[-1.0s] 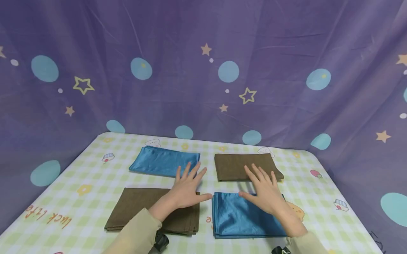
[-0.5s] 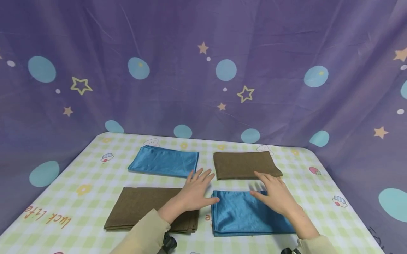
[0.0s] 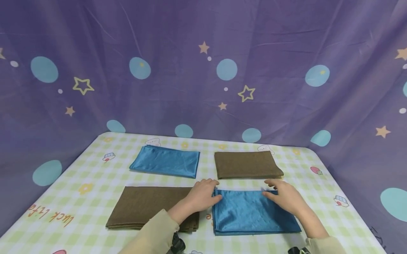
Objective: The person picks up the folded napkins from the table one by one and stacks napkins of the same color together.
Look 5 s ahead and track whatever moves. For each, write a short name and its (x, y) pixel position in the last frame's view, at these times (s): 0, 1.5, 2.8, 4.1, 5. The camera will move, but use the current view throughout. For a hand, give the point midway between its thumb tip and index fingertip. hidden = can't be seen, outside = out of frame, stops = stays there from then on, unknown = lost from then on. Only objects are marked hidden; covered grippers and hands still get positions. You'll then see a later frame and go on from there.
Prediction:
folded blue satin napkin: (252, 212) (253, 213) (251, 211) (242, 193) (238, 181)
left hand: (216, 190) (216, 200) (214, 194) (208, 174) (204, 164)
right hand: (259, 187) (270, 197) (269, 193) (267, 184) (268, 178)

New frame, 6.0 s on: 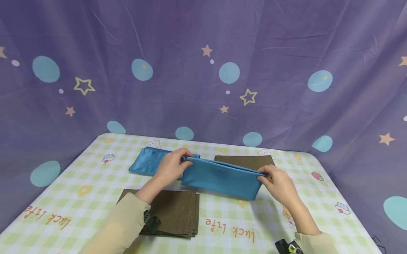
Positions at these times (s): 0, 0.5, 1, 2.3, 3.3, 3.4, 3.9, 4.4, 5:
folded blue satin napkin: (221, 178) (209, 177) (200, 175) (176, 168) (166, 162) (166, 161) (161, 160) (163, 160) (165, 159)
left hand: (189, 161) (175, 162) (166, 161) (141, 152) (132, 144) (131, 144) (128, 141) (131, 141) (134, 141)
right hand: (253, 176) (240, 171) (229, 170) (204, 162) (194, 154) (194, 153) (190, 152) (190, 151) (193, 151)

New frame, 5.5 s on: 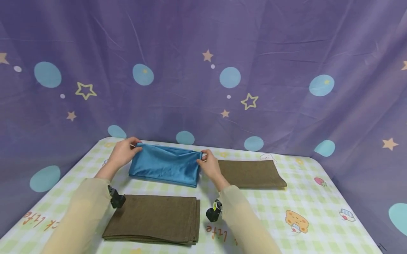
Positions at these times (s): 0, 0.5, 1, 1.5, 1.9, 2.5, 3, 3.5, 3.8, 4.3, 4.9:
left hand: (137, 146) (138, 147) (140, 148) (140, 149) (140, 151) (140, 152) (137, 154) (131, 160) (130, 163) (127, 170) (125, 175)
right hand: (194, 156) (194, 156) (193, 161) (193, 165) (193, 166) (194, 167) (194, 170) (194, 174) (193, 178) (192, 183) (192, 190)

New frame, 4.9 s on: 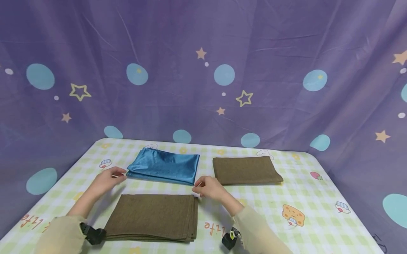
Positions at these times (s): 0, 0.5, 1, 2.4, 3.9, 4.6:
folded brown napkin: (153, 217) (153, 217) (152, 217) (163, 213) (207, 196) (222, 188)
left hand: (122, 175) (123, 191) (121, 198) (130, 195) (169, 182) (184, 177)
right hand: (189, 188) (186, 194) (186, 197) (193, 195) (228, 171) (242, 161)

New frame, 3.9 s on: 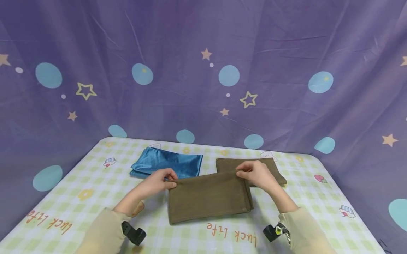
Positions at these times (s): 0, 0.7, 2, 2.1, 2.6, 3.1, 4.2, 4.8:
folded brown napkin: (210, 197) (225, 188) (242, 173) (243, 172) (244, 169) (247, 166) stops
left hand: (173, 182) (187, 177) (205, 161) (206, 160) (209, 154) (212, 151) (216, 152) (214, 156)
right hand: (232, 172) (245, 162) (265, 151) (266, 151) (267, 149) (269, 147) (271, 148) (270, 151)

